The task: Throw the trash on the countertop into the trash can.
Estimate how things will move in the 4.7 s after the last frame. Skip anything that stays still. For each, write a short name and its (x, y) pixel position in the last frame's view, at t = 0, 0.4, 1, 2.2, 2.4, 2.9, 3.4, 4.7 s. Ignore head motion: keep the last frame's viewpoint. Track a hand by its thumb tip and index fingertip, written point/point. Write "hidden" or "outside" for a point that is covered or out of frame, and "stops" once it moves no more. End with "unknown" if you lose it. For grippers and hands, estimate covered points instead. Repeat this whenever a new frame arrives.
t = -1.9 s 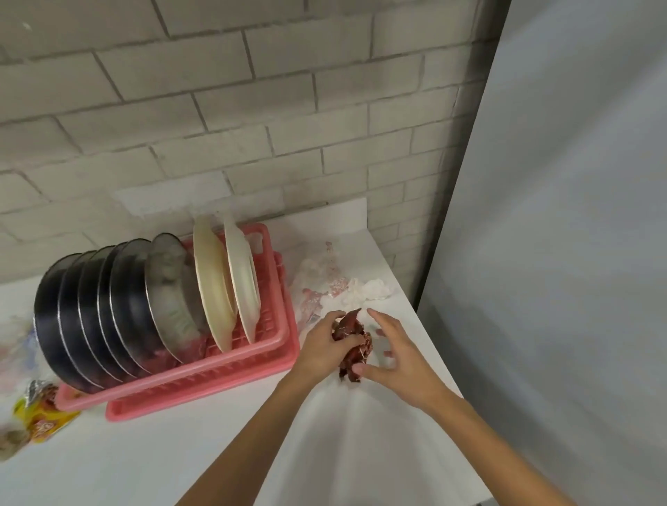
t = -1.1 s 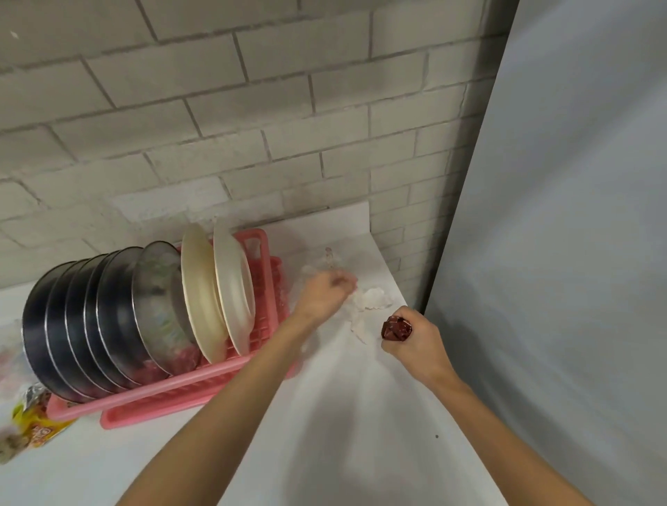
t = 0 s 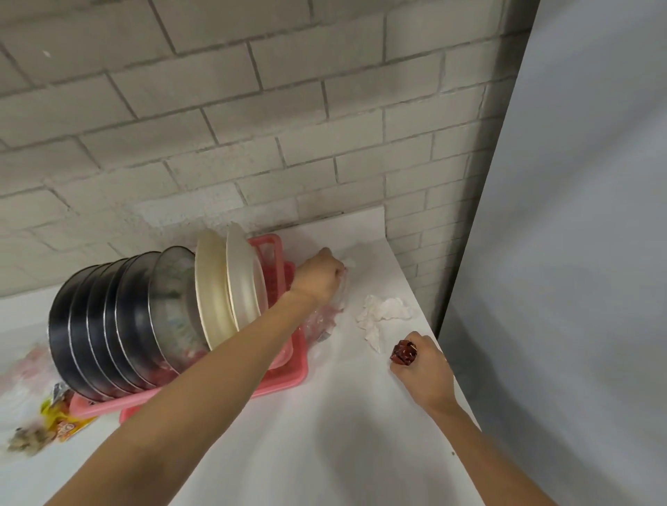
dark red foil wrapper: (404, 353) (404, 363) outside outside outside outside outside outside
clear plastic wrapper: (326, 308) (360, 352) outside outside outside outside outside hidden
left hand: (335, 267)/(336, 278) (362, 327)/(353, 332) outside outside outside outside outside outside
right hand: (394, 362)/(401, 352) (394, 373)/(402, 364) outside outside outside outside outside outside

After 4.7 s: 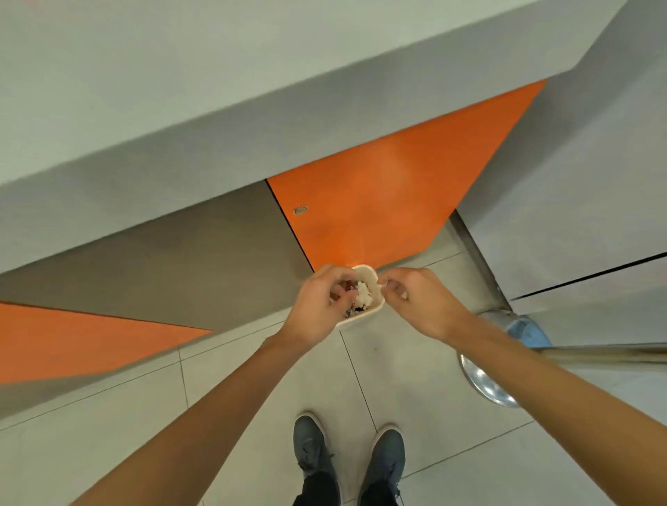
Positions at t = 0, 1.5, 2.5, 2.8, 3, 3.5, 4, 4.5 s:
left hand: (352, 292)/(358, 279) outside outside outside outside outside outside outside
right hand: (386, 289)/(377, 286) outside outside outside outside outside outside outside

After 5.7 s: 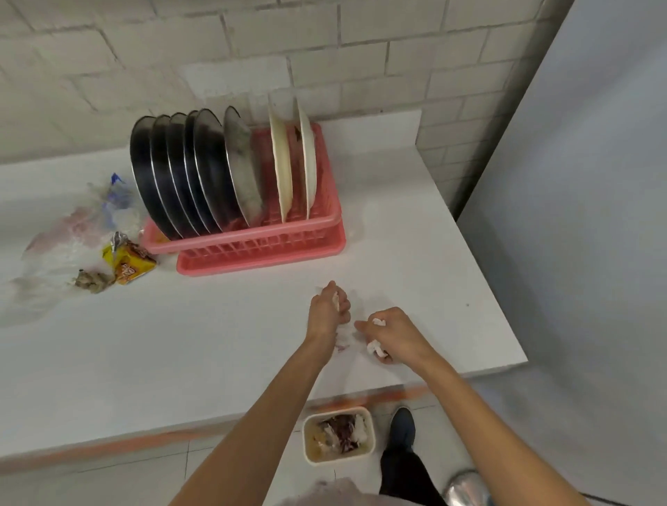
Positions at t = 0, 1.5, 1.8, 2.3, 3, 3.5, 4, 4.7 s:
crumpled white tissue: (377, 340) (366, 473) (361, 439) (354, 419) (355, 425) (360, 423) stops
pink-printed plastic scrap: (341, 342) (323, 478) (330, 455) hidden hidden hidden hidden hidden
white tissue scrap: (337, 302) (315, 445) (327, 431) (342, 423) (335, 439) (319, 444) stops
left hand: (336, 287)/(342, 305) (322, 445)/(325, 460) (329, 438)/(330, 442) (334, 430)/(337, 425) (338, 437)/(339, 425) (324, 437)/(325, 426) (315, 431)/(319, 437) (315, 432)/(321, 438)
right hand: (354, 322)/(376, 343) (361, 472)/(356, 469) (349, 448)/(355, 447) (347, 434)/(351, 415) (350, 438)/(347, 425) (320, 447)/(325, 424) (326, 437)/(326, 433) (334, 439)/(332, 433)

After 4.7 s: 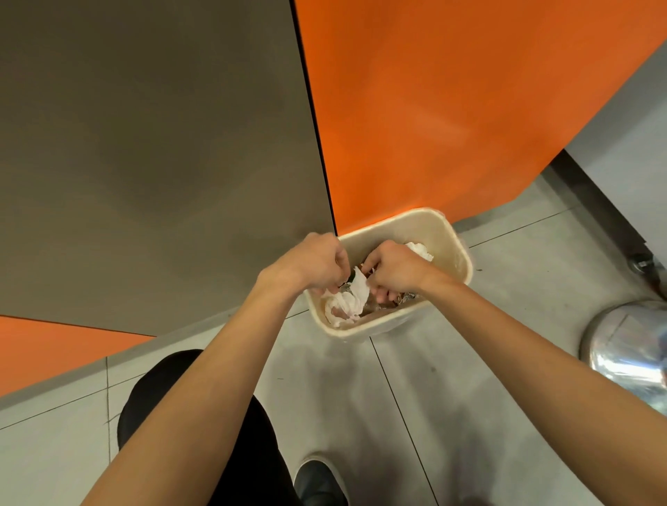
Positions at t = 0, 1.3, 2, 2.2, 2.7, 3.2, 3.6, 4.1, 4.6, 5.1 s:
white tissue scrap: (348, 299) hidden (362, 301) stops

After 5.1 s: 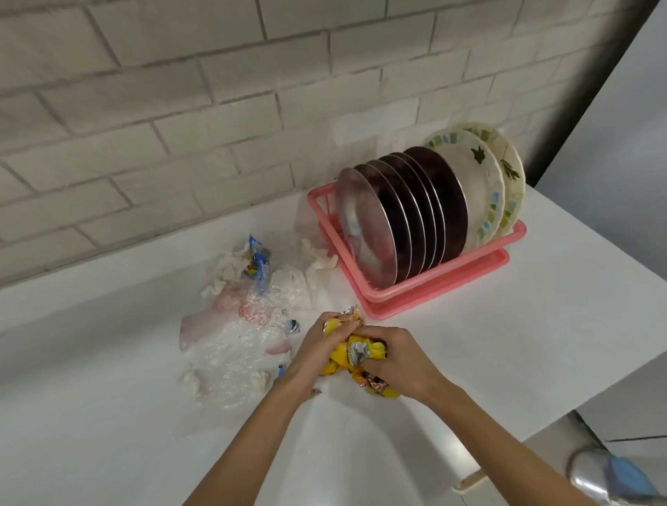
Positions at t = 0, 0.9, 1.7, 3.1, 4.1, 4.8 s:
yellow and silver snack wrapper: (370, 365) (493, 424) outside (551, 490) (518, 478) (514, 448)
yellow and red snack wrapper: (338, 340) (426, 424) outside (485, 476) (460, 460) (465, 462)
left hand: (355, 322)/(353, 323) (438, 416)/(437, 403) outside (494, 482)/(477, 473) (453, 463)/(452, 458) (463, 456)/(455, 449)
right hand: (364, 363)/(341, 335) (472, 414)/(477, 394) outside (542, 481)/(553, 485) (511, 466)/(519, 470) (506, 448)/(512, 440)

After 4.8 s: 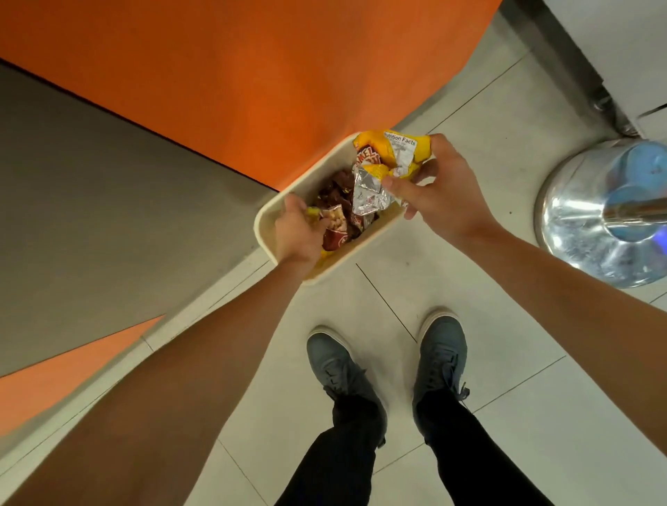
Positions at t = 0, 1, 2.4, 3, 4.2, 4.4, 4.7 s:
yellow and silver snack wrapper: (382, 167) (344, 198) (365, 199) stops
yellow and red snack wrapper: (331, 227) (320, 238) (304, 236) stops
left hand: (324, 218)/(307, 210) (327, 214)/(322, 189) (352, 174)/(361, 166) (305, 234)/(361, 187) unknown
right hand: (383, 177)/(404, 156) (360, 201)/(370, 181) (401, 195)/(403, 187) (486, 342)/(444, 186) unknown

